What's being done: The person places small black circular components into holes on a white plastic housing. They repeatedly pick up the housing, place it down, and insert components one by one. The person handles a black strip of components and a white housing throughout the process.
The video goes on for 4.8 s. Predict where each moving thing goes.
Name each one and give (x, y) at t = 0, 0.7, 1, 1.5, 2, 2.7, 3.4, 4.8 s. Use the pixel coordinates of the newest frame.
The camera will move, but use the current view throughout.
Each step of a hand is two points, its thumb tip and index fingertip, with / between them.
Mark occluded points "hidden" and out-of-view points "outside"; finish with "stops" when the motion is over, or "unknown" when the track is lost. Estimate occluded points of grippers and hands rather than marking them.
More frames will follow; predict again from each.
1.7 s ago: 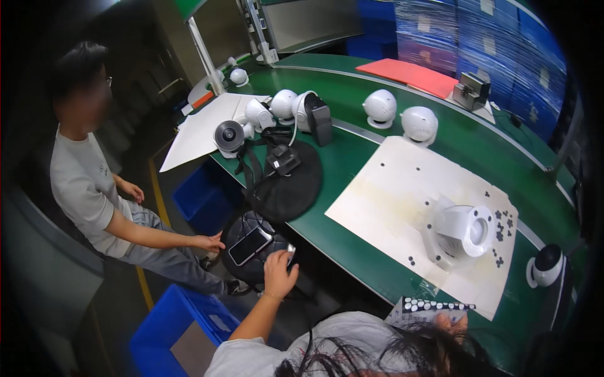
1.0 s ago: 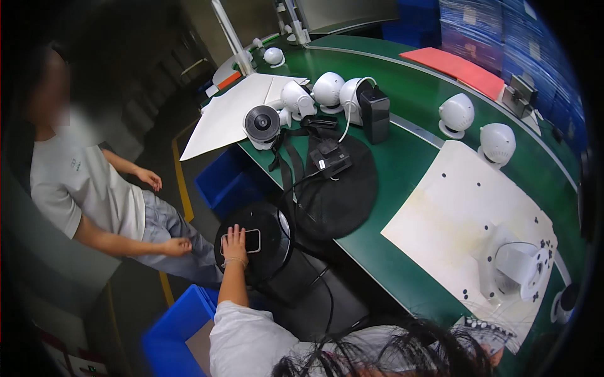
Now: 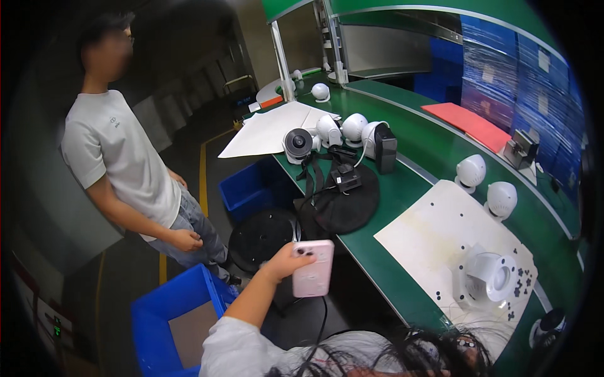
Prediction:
pink smartphone: (312, 269) (411, 228) (436, 231) (436, 231) hidden hidden hidden hidden
round black fabric bag with strap and device: (344, 198) (344, 198) (344, 196) (390, 208) (389, 225) stops
sheet of round adhesive pads: (462, 337) (392, 325) (395, 321) (391, 325) (424, 312) (461, 306) (460, 311) (456, 312)
white dome camera: (501, 200) (501, 200) (501, 200) (501, 200) (501, 200) (542, 242) (546, 300) (554, 305)
left hand: (315, 258)/(319, 253) (402, 210)/(394, 197) (368, 219)/(360, 205) (414, 225)/(410, 216) (431, 273)/(436, 250) (452, 304)/(469, 295) (447, 316)/(467, 300) (450, 305)/(465, 296)
right hand: (445, 350)/(446, 346) (405, 336)/(406, 325) (403, 335)/(404, 324) (404, 336)/(405, 324) (436, 323)/(435, 312) (535, 245)/(554, 245) (540, 312)/(558, 309) (502, 325)/(520, 300)

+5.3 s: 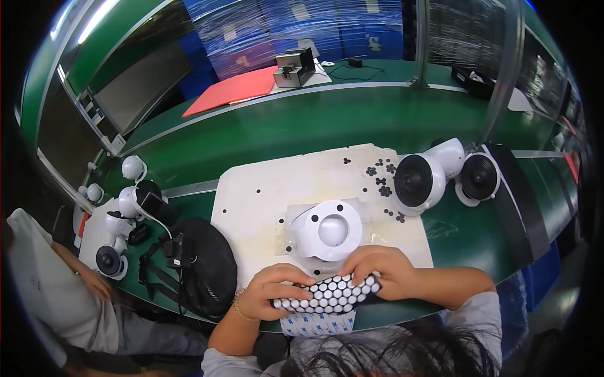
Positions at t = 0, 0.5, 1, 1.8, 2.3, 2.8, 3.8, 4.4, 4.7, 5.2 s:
sheet of round adhesive pads: (326, 299) (382, 289) (407, 302) (338, 331) (332, 367) (341, 341) (335, 299) (331, 297) (330, 296) (335, 289)
left hand: (299, 306)/(309, 295) (324, 293)/(352, 274) (305, 337)/(309, 328) (303, 334)/(303, 326) (303, 337)/(300, 325) (334, 340)/(331, 322) (320, 302)/(318, 284) (317, 297)/(317, 286) (319, 298)/(319, 288) (317, 292)/(320, 281)
right hand: (359, 283)/(355, 283) (389, 211)/(393, 224) (456, 183)/(434, 189) (365, 363)/(367, 336) outside/(356, 368) (363, 334)/(358, 316) (351, 292)/(344, 276) (349, 289)/(341, 279) (348, 289)/(333, 280) (353, 261)/(345, 235)

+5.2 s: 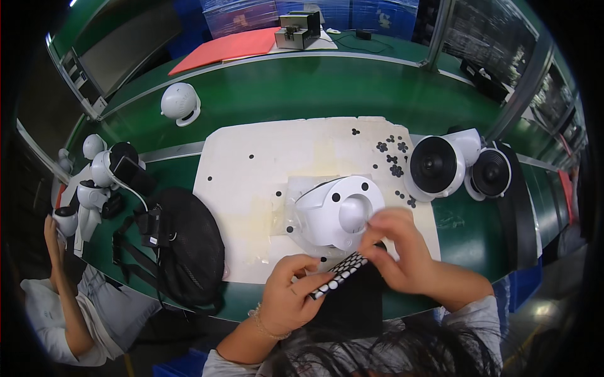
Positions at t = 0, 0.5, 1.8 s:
right hand: (369, 252)/(368, 223) (361, 241)/(358, 209) (376, 231)/(373, 226)

